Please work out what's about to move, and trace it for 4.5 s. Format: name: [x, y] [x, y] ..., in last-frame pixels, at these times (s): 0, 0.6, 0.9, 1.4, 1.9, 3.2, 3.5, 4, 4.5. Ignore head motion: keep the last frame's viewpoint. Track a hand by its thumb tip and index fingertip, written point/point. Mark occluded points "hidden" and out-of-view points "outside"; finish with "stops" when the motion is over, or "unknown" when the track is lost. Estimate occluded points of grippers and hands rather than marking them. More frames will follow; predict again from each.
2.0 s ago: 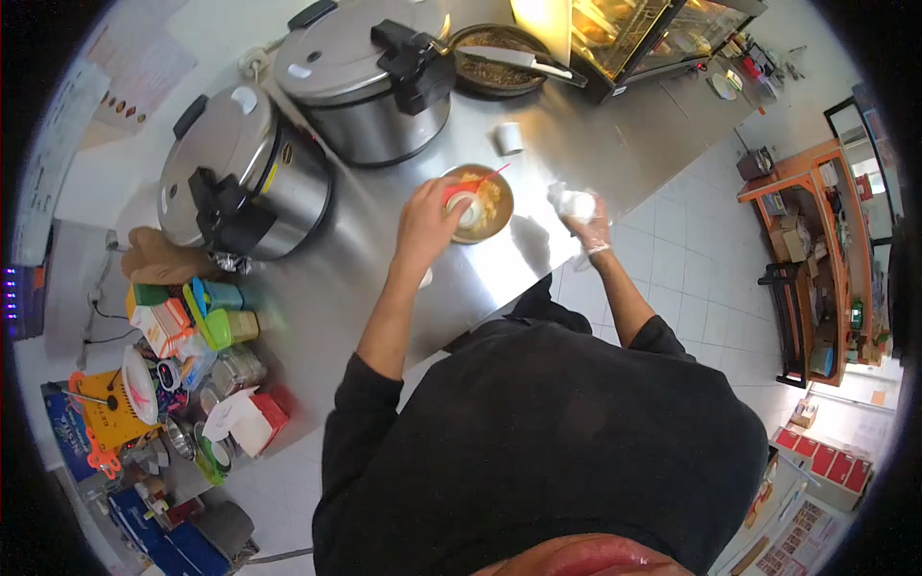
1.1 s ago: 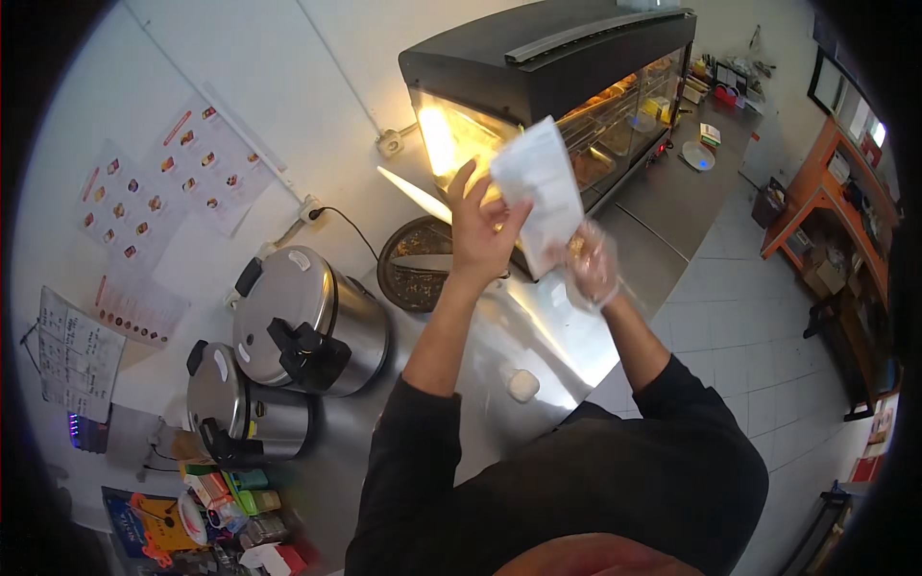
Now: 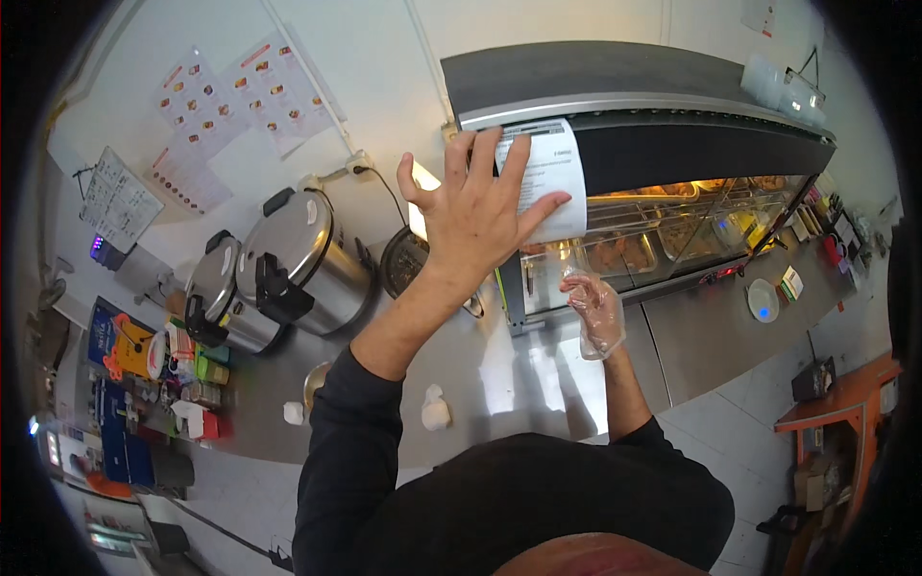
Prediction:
white paper receipt: [545, 180] [574, 198] stops
white rice ball: [435, 413] [435, 413] [440, 402] [392, 401] [402, 390] [325, 394] [318, 390] [309, 386] [309, 386]
white wrapping sheet: [435, 409] [435, 409] [439, 399] [393, 397] [406, 384] [326, 390] [318, 398] [313, 404] [274, 365]
left hand: [561, 198]/[520, 143] [449, 349]/[431, 330] [445, 405]/[437, 400] [395, 387]/[395, 383] [394, 375]/[396, 376] [303, 381]/[307, 381] [304, 407]/[305, 404] [310, 415]/[309, 412] [275, 363]/[275, 363]
right hand: [568, 298]/[568, 280] [484, 413]/[486, 408] [444, 408]/[452, 400] [400, 412]/[406, 391] [425, 380]/[426, 385] [347, 367]/[357, 367] [323, 375]/[327, 370] [312, 388]/[316, 370] [386, 283]/[406, 264]

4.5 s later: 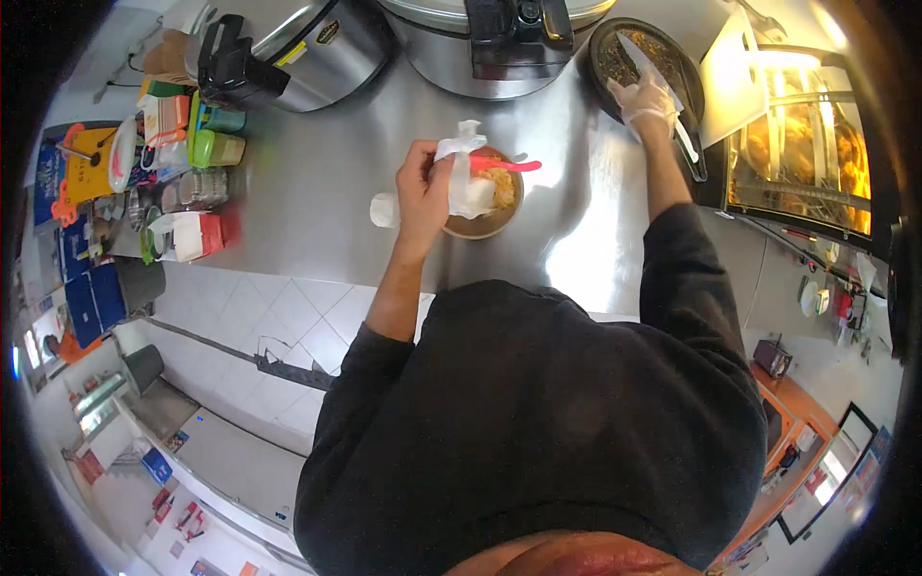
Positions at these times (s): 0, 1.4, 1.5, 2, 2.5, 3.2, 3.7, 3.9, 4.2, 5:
white rice ball: [385, 210] [424, 205] [443, 210] [472, 213] [464, 213] [451, 213] [478, 192] [473, 179] [459, 187] [459, 187]
white wrapping sheet: [461, 161] [604, 210] stops
white wrapping sheet: [385, 210] [423, 208] [442, 214] [470, 218] [461, 218] [447, 218] [475, 196] [470, 184] [471, 178] [508, 160]
left hand: [447, 155]/[446, 154] [438, 224]/[417, 184] [452, 228]/[442, 182] [477, 249]/[448, 173] [481, 240]/[466, 187] [401, 178]/[441, 176] [472, 215]/[462, 185] [464, 197]/[451, 169] [436, 171]/[439, 162] [365, 140]/[388, 130]
right hand: [618, 84]/[647, 77] [498, 213]/[494, 183] [475, 207]/[467, 179] [484, 227]/[471, 184] [479, 216]/[466, 177] [465, 232]/[449, 196] [484, 196]/[473, 168] [485, 181]/[472, 161] [484, 166]/[473, 152] [577, 137]/[576, 138]

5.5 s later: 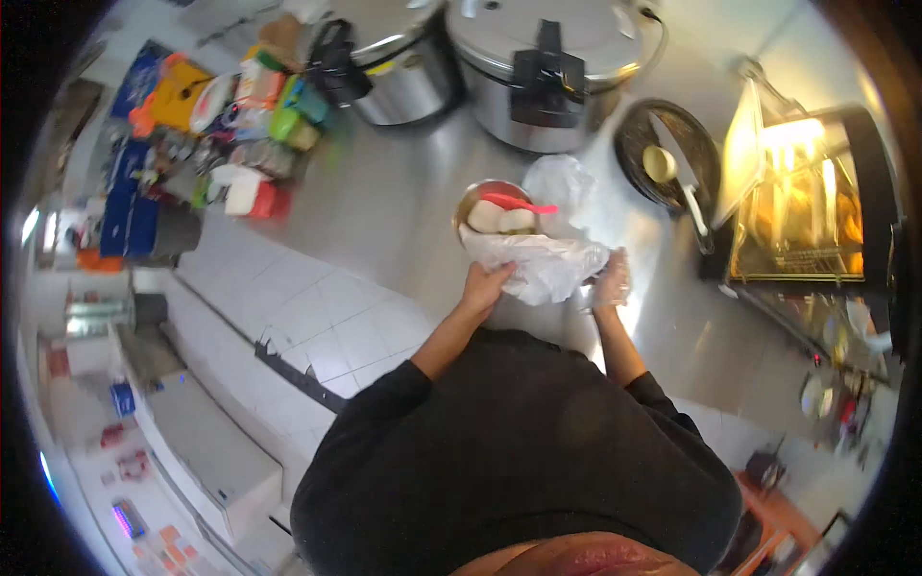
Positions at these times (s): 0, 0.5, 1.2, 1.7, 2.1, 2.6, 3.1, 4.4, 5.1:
white wrapping sheet: [558, 187] [582, 199] [345, 194] [310, 178] [294, 136] [232, 164] [269, 182] [258, 171] [263, 176]
white wrapping sheet: [534, 265] [391, 307] [341, 220] [338, 219] [332, 199] hidden hidden hidden hidden
left hand: [518, 266]/[518, 255] [382, 329]/[380, 320] [324, 228]/[329, 224] [322, 213]/[325, 208] [307, 203]/[309, 207] [289, 185]/[288, 184] [314, 208]/[308, 192] [298, 196]/[295, 185] [331, 210]/[320, 179]
right hand: [619, 254]/[609, 255] [610, 191]/[624, 188] [489, 181]/[491, 167] [373, 184]/[385, 182] [378, 144]/[387, 149] [320, 161]/[327, 172] [364, 201]/[374, 197] [363, 180]/[373, 174] [336, 218]/[345, 191]

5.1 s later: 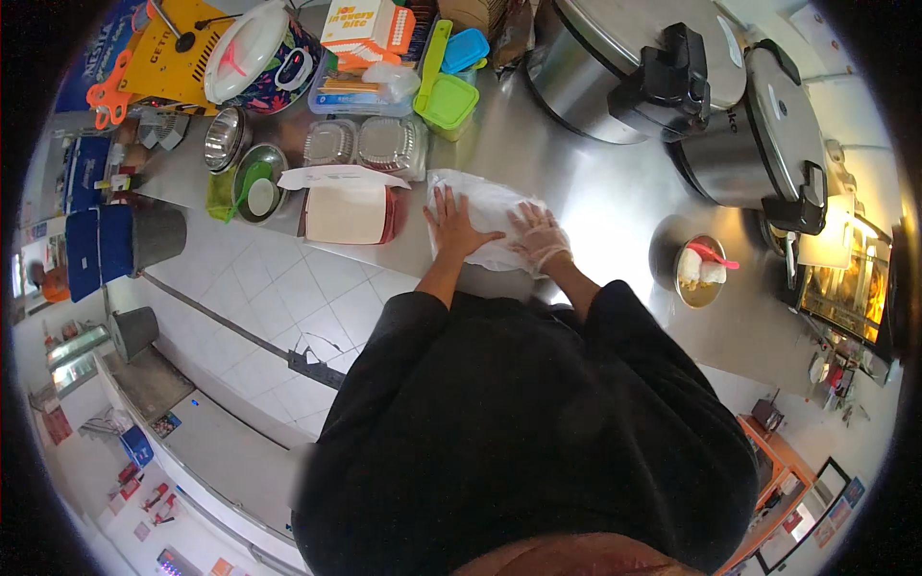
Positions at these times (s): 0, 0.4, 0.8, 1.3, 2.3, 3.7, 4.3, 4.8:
red plastic spoon: [710, 255] [710, 255] [710, 255] [710, 255] [729, 265] [745, 280] stops
white rice ball: hidden hidden hidden hidden hidden hidden [779, 285] [742, 293]
white wrapping sheet: [487, 219] [493, 211] [486, 215] [523, 169] [535, 166] stops
white wrapping sheet: hidden hidden hidden hidden hidden hidden [779, 285] [742, 293]
rice cooker lid with black handle: [787, 124] [787, 124] [787, 124] [787, 124] [787, 124] [850, 118] [817, 160] [813, 176]
left hand: [493, 232]/[465, 187] [467, 198]/[450, 169] [468, 258]/[461, 235] [445, 246]/[436, 230] [815, 254]/[843, 215] unknown
right hand: [508, 246]/[512, 208] [493, 253]/[485, 204] [491, 232]/[492, 192] [552, 186]/[559, 182] [748, 276]/[744, 271] [725, 97]/[725, 80] [765, 302]/[792, 275] [727, 313]/[758, 303]

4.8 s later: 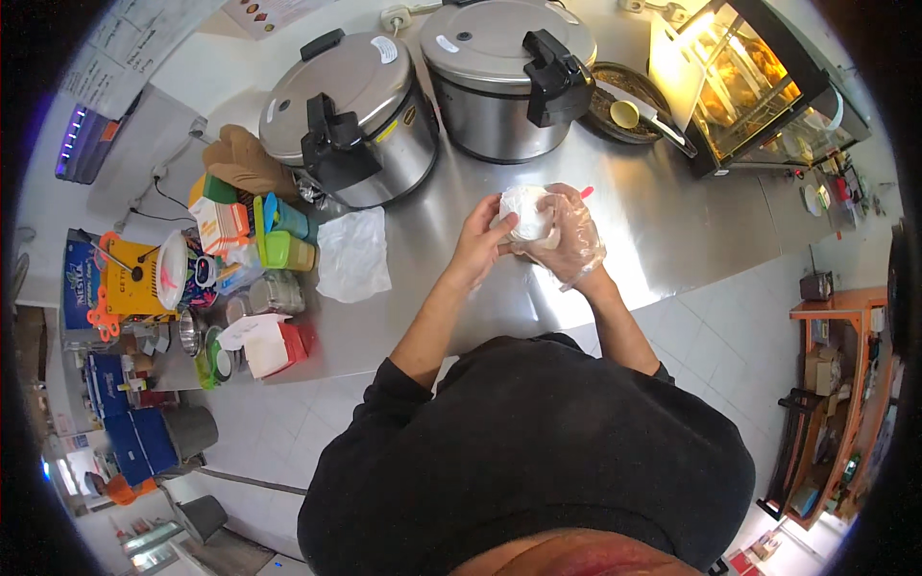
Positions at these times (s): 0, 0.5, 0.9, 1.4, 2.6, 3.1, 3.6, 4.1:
white rice ball: [526, 213] [519, 255] [513, 262] [490, 236] [551, 230] [554, 233] [547, 240] hidden
white wrapping sheet: [526, 213] [518, 259] [510, 261] [491, 230] [550, 199] [505, 216] [530, 205] [480, 221]
left hand: [514, 214]/[515, 199] [511, 256]/[506, 247] [486, 234]/[482, 230] [499, 255]/[477, 228] [534, 160]/[527, 162] [462, 182]/[457, 188] [516, 178]/[508, 179] [469, 186]/[459, 178]
right hand: [527, 243]/[546, 204] [533, 262]/[529, 228] [524, 279]/[510, 243] [503, 220]/[499, 221] [563, 218]/[550, 217] [556, 222]/[560, 219] [555, 247]/[564, 219] [518, 208]/[530, 180]

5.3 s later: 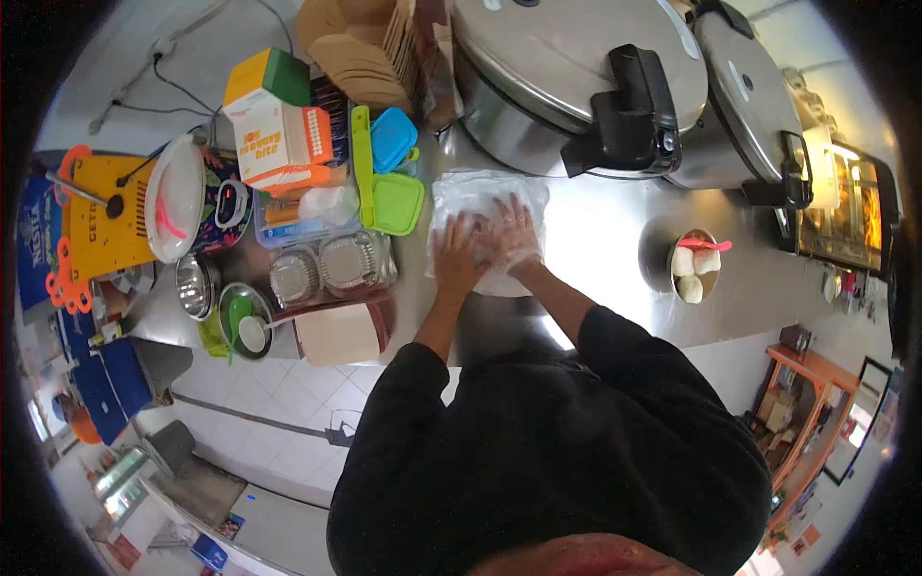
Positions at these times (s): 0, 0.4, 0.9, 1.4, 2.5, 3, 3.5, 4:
red plastic spoon: [702, 245] [702, 245] [692, 241] [697, 238] [670, 262] [680, 259] [681, 267] [705, 269]
white wrapping sheet: [487, 230] [483, 229] [492, 242] stops
left hand: [491, 257]/[475, 220] [456, 267]/[450, 245] [534, 272]/[530, 256] [656, 265]/[647, 258] [674, 292]/[668, 283] [667, 277]/[662, 273] [669, 286]/[664, 283] [663, 282]/[658, 279]
right hand: [488, 238]/[490, 211] [500, 239]/[506, 203] [709, 259]/[713, 236] [717, 258]/[717, 250] [686, 284]/[684, 272] [696, 284]/[697, 276] [694, 287]/[693, 281] [713, 293]/[714, 287]

